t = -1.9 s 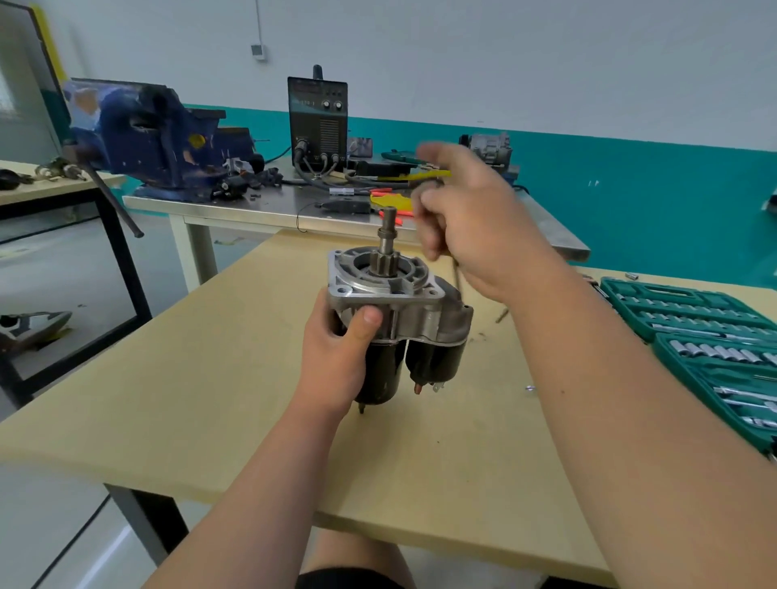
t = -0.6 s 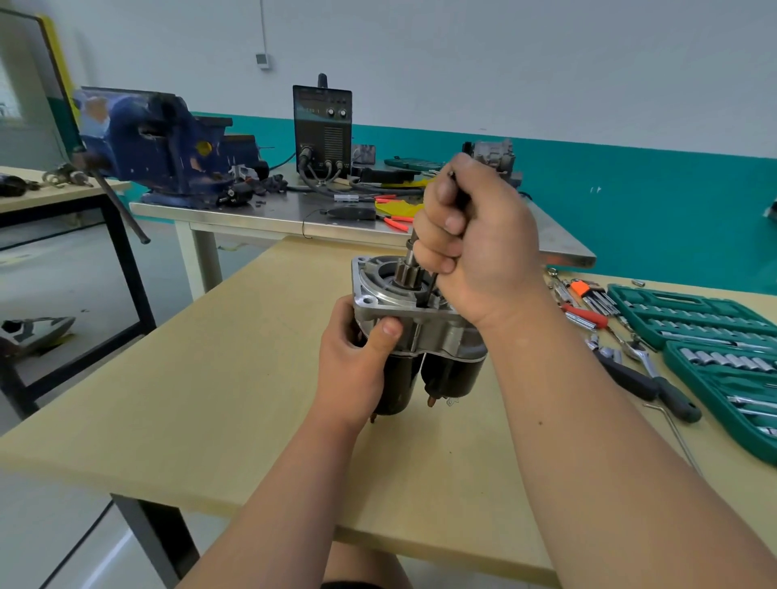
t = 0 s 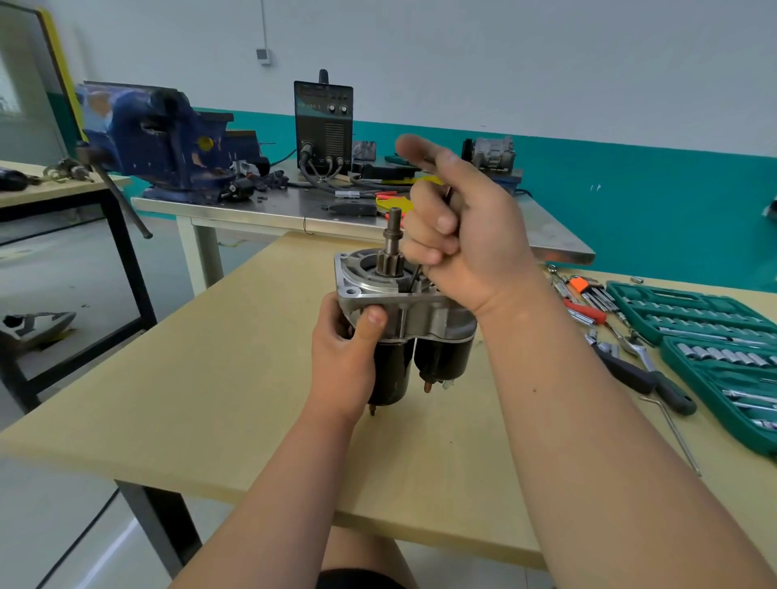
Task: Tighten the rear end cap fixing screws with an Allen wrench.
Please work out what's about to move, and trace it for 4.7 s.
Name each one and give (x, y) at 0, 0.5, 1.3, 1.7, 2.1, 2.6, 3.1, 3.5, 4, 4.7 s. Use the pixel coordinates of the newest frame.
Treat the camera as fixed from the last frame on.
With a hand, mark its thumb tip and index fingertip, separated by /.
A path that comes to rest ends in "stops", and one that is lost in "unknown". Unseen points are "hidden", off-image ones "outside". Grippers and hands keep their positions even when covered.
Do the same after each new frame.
starter motor: (398, 321) (383, 318) (392, 324) (388, 322) (453, 324) (513, 351) (501, 355) (512, 362) (526, 365) (520, 362)
black Allen wrench: (435, 233) (424, 230) (405, 225) (514, 173) (530, 273) (548, 390) (586, 371) (572, 376) (577, 380) hidden
left hand: (393, 303)/(378, 286) (393, 319)/(377, 303) (385, 304)/(372, 289) (372, 312)/(365, 290) (501, 340)/(427, 306) (538, 396)/(445, 309) (549, 402)/(452, 308) (536, 421)/(418, 316) (557, 414)/(433, 300) (485, 335)/(466, 329)
right hand: (430, 157)/(393, 156) (432, 155)/(400, 153) (398, 165)/(374, 154) (502, 139)/(484, 122) (546, 292)/(516, 291) (552, 298)/(508, 298) (553, 288)/(505, 282) (550, 296)/(520, 282) (559, 305)/(527, 285) (552, 307)/(511, 283)

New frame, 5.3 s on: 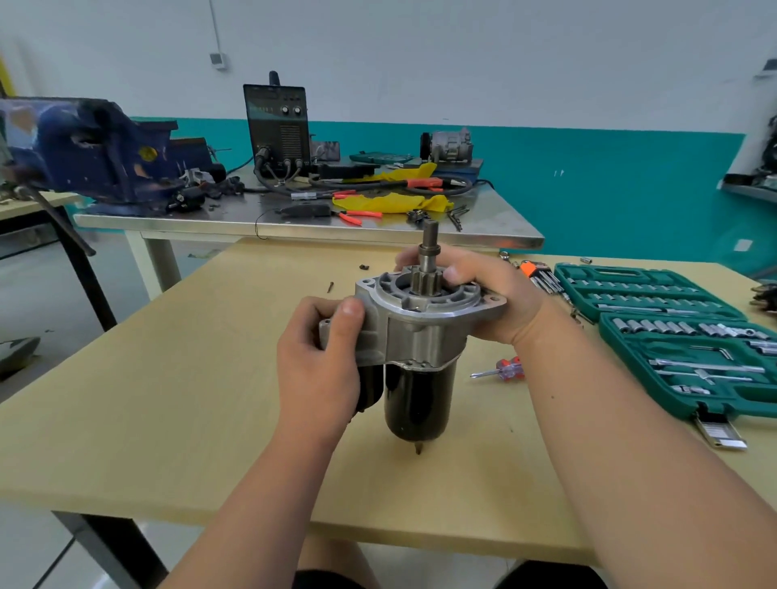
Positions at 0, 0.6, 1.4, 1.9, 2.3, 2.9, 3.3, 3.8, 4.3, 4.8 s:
starter motor: (413, 342) (345, 294) (404, 310) (415, 316) (404, 322) (395, 318) (391, 323) (394, 316) stops
black Allen wrench: hidden hidden (516, 294) hidden hidden hidden hidden hidden (433, 239) (435, 219)
long fixing screw: hidden hidden (485, 227) (449, 265) (424, 274) (410, 306) (402, 316) (405, 311) (411, 308) (412, 307)
left hand: (352, 303)/(364, 323) (295, 260)/(299, 275) (371, 270)/(361, 287) (388, 267)/(378, 289) (367, 282)/(355, 298) (365, 276)/(357, 291) (359, 284)/(347, 299) (404, 325)/(348, 298) (413, 326)/(356, 296) (413, 326)/(357, 296)
right hand: (429, 279)/(393, 259) (386, 310)/(389, 312) (488, 213)/(477, 186) (442, 249)/(439, 232) (416, 257)/(411, 244) (419, 270)/(396, 265) (402, 292)/(389, 278) (420, 254)/(421, 233) (431, 153)/(420, 132) (432, 197)/(400, 202)

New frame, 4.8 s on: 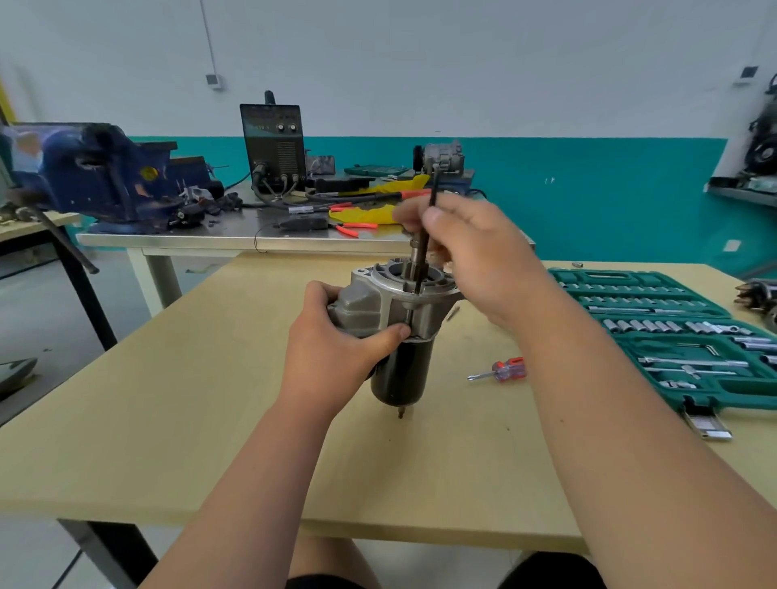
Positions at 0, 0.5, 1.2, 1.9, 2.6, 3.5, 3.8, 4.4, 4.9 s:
starter motor: (393, 318) (392, 320) (392, 316) (397, 317) (397, 327) (417, 310) (418, 304) (423, 312) (415, 311)
black Allen wrench: (427, 231) (432, 228) (429, 225) (433, 229) (446, 232) (446, 219) (445, 216) (455, 208) (451, 207)
long fixing screw: (409, 313) (405, 316) (405, 315) (410, 316) (409, 336) (432, 308) (429, 301) (428, 303) (422, 302)
left hand: (411, 331)/(357, 305) (407, 333)/(353, 307) (405, 334)/(354, 306) (409, 333)/(359, 302) (405, 362)/(355, 314) (402, 285)/(385, 288) (395, 281)/(396, 260) (430, 256)/(427, 253) (435, 261)/(436, 265)
right hand: (424, 211)/(395, 216) (427, 219)/(409, 233) (415, 216)/(404, 235) (424, 219)/(424, 245) (430, 234)/(426, 251) (431, 221)/(431, 234) (438, 226)/(429, 229) (426, 225)/(451, 237) (430, 213)/(432, 219)

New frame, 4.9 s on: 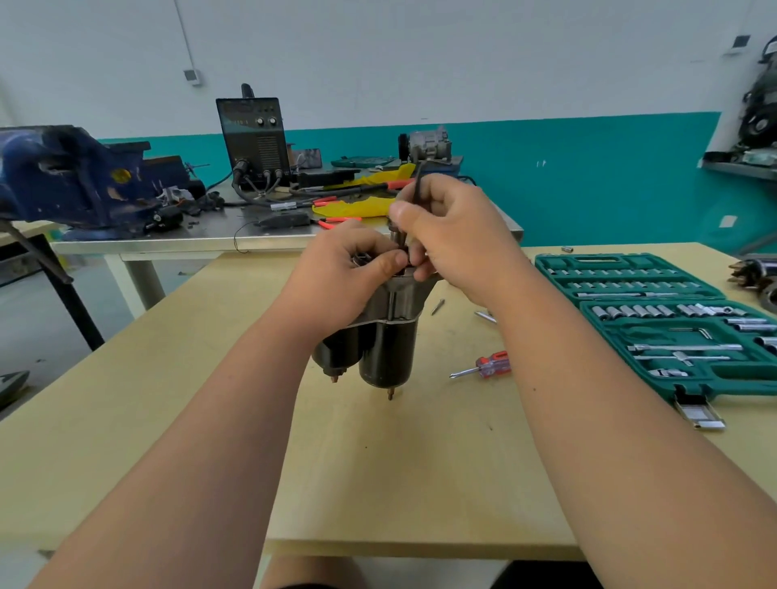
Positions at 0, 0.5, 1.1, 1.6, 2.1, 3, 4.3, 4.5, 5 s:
black Allen wrench: (415, 197) (403, 201) (406, 198) (423, 200) (417, 205) (401, 201) (403, 202) (405, 202) (405, 219)
left hand: (402, 256)/(403, 260) (396, 254)/(391, 263) (409, 253)/(407, 256) (414, 253)/(414, 257) (414, 251)/(414, 259) (399, 249)/(401, 263) (406, 241)/(415, 244) (406, 245)/(414, 256) (428, 281)/(406, 270)
right hand: (393, 205)/(395, 211) (378, 206)/(402, 221) (391, 213)/(402, 230) (415, 195)/(408, 210) (407, 147)/(414, 191) (398, 146)/(405, 170) (419, 152)/(408, 145) (414, 144)/(373, 159) (430, 151)/(400, 169)

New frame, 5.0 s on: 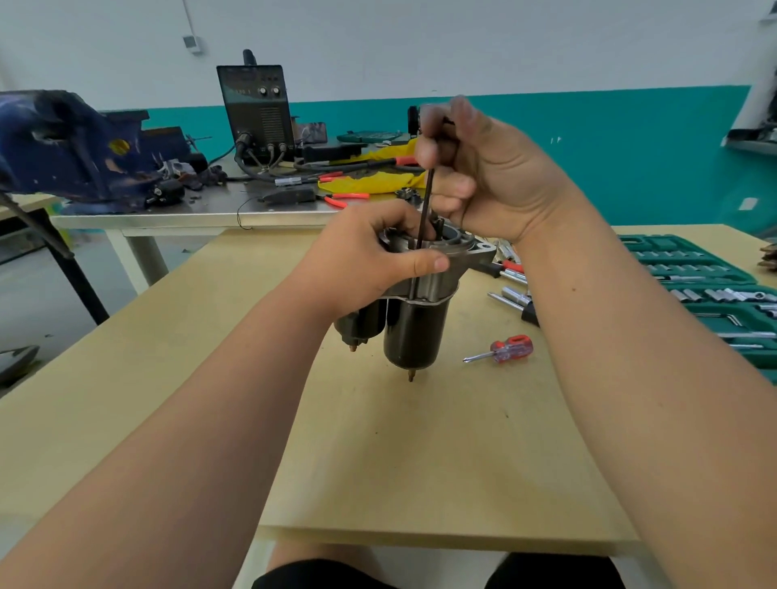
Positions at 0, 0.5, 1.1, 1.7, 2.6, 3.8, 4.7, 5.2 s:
starter motor: (410, 291) (411, 292) (417, 296) (417, 290) (431, 299) (441, 307) (428, 295) (425, 293)
black Allen wrench: (427, 188) (426, 183) (447, 184) (427, 130) (463, 250) (463, 258) (445, 240) (435, 230)
left hand: (448, 260)/(424, 247) (446, 255)/(427, 243) (453, 274)/(436, 243) (454, 280)/(420, 241) (481, 306)/(424, 263) (495, 293)/(441, 257) (476, 267)/(422, 243) (470, 269)/(415, 244)
right hand: (460, 107)/(424, 129) (453, 113)/(412, 135) (470, 109)/(444, 128) (456, 45)/(436, 73) (461, 241)/(455, 242) (456, 251)/(438, 256) (438, 223)/(460, 240) (428, 212)/(435, 230)

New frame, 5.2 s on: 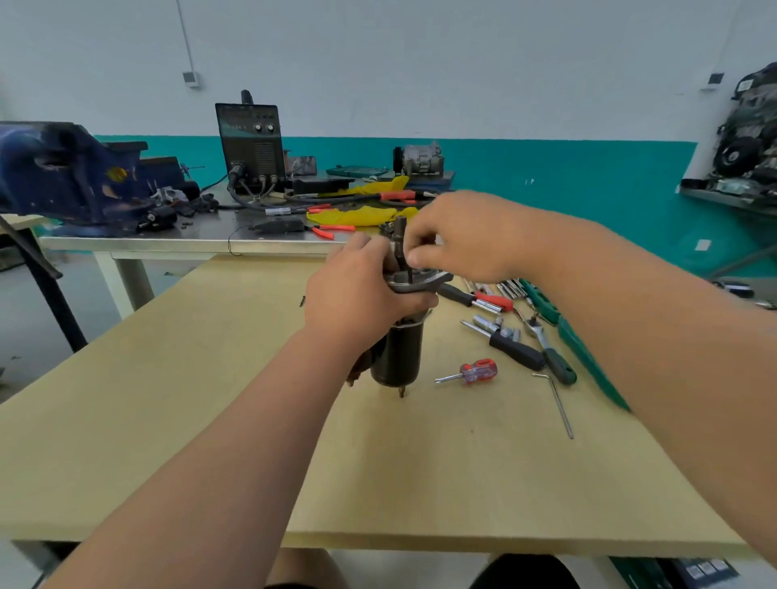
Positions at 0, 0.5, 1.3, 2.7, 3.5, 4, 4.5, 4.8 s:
starter motor: (398, 318) (404, 321) (407, 326) (404, 327) (405, 320) (411, 328) (417, 326) (407, 324)
black Allen wrench: (407, 265) (417, 274) hidden (417, 279) (416, 250) (429, 282) (421, 267) (416, 259)
left hand: (437, 298)/(391, 275) (440, 307)/(410, 270) (442, 314)/(413, 270) (444, 314)/(414, 273) (449, 294)/(403, 270) (452, 318)/(422, 277) (469, 300)/(431, 261) (445, 296)/(398, 272)
right hand: (401, 250)/(406, 265) (405, 262)/(400, 271) (401, 268)/(406, 284) (406, 271)/(408, 279) (414, 226)/(435, 241) (418, 276)/(413, 284) (433, 260)/(450, 272) (407, 238)/(430, 256)

